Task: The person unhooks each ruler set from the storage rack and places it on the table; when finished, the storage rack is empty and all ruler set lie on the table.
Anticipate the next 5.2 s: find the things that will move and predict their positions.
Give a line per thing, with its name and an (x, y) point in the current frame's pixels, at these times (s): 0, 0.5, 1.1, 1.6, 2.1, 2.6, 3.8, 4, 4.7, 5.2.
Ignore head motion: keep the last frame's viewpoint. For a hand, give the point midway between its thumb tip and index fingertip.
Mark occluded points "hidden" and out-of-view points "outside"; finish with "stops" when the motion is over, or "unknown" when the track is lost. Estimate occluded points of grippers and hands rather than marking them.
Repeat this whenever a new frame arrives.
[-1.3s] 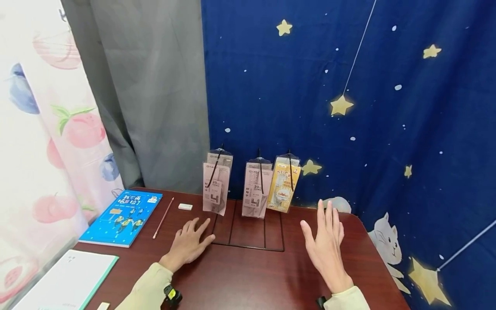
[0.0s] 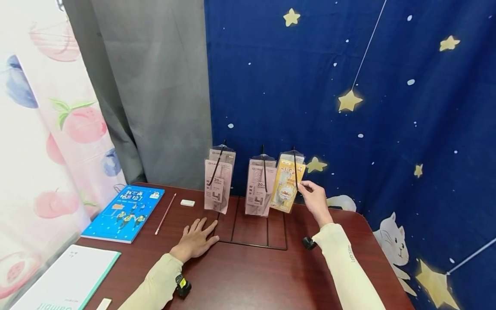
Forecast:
yellow ruler set pack: (288, 185) (286, 196) (291, 213) (296, 230) (309, 251) (337, 277) (345, 290) (338, 285) stops
right hand: (293, 184) (294, 192) (297, 208) (302, 222) (315, 242) (345, 274) (353, 292) (356, 282) (318, 204) (300, 177)

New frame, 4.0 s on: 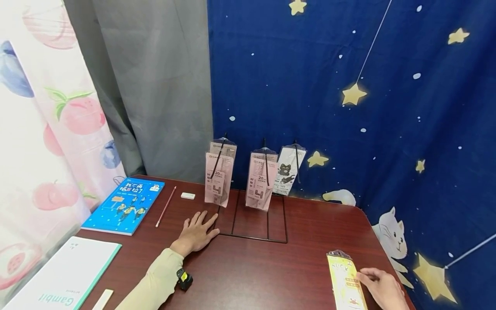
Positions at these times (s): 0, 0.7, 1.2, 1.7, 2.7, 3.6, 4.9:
white ruler set pack with black cats: (288, 171) (288, 171) (288, 171) (289, 171) (289, 193) (294, 217) (311, 276)
right hand: (354, 275) (319, 199) (301, 172) (296, 168) (299, 185) (303, 210) (320, 272)

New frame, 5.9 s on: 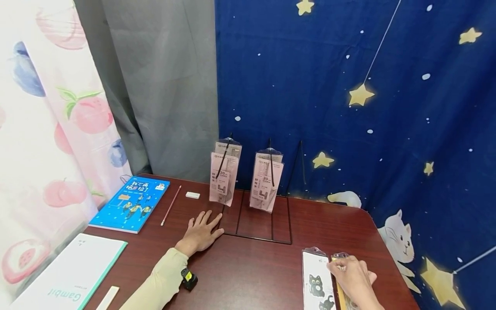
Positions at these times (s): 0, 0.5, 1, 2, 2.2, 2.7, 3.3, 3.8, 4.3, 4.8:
pink ruler set pack: (266, 185) (266, 185) (266, 185) (265, 198) (263, 204) (266, 221) (275, 255) (282, 276) (283, 280) (283, 283)
right hand: (324, 267) (282, 219) (275, 177) (275, 186) (274, 192) (276, 207) (284, 237) (288, 259) (289, 267) (290, 271)

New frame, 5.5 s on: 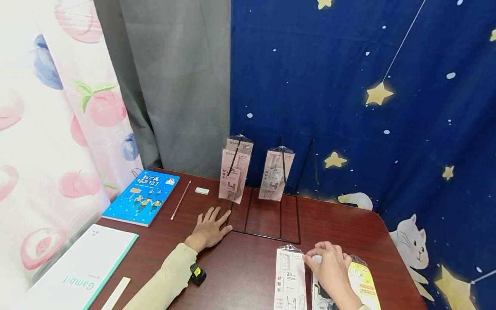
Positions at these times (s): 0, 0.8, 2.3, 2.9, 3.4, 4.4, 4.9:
pale pink ruler set pack: (276, 175) (276, 175) (275, 185) (274, 199) (275, 218) (251, 268) (253, 274)
right hand: (300, 260) (293, 194) (285, 178) (284, 193) (287, 210) (261, 255) (262, 265)

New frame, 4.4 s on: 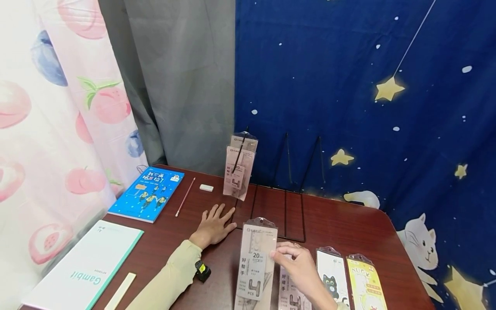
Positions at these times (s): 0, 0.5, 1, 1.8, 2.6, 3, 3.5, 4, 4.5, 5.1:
pink ruler set pack: (238, 173) (238, 173) (238, 173) (238, 173) (238, 173) (238, 173) (238, 173) (239, 174) (239, 179) (235, 193)
right hand: (266, 254) (266, 264) (265, 268) (295, 229) stops

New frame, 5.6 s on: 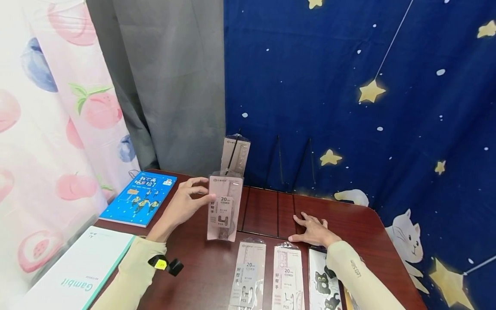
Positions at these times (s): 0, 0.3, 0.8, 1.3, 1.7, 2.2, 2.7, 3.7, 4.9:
pink ruler set pack: (224, 208) (222, 213) (219, 226) (207, 267) (209, 273) stops
left hand: (208, 197) (206, 200) (204, 212) (197, 249) (200, 260) (201, 262) (198, 260) (208, 169) (218, 160)

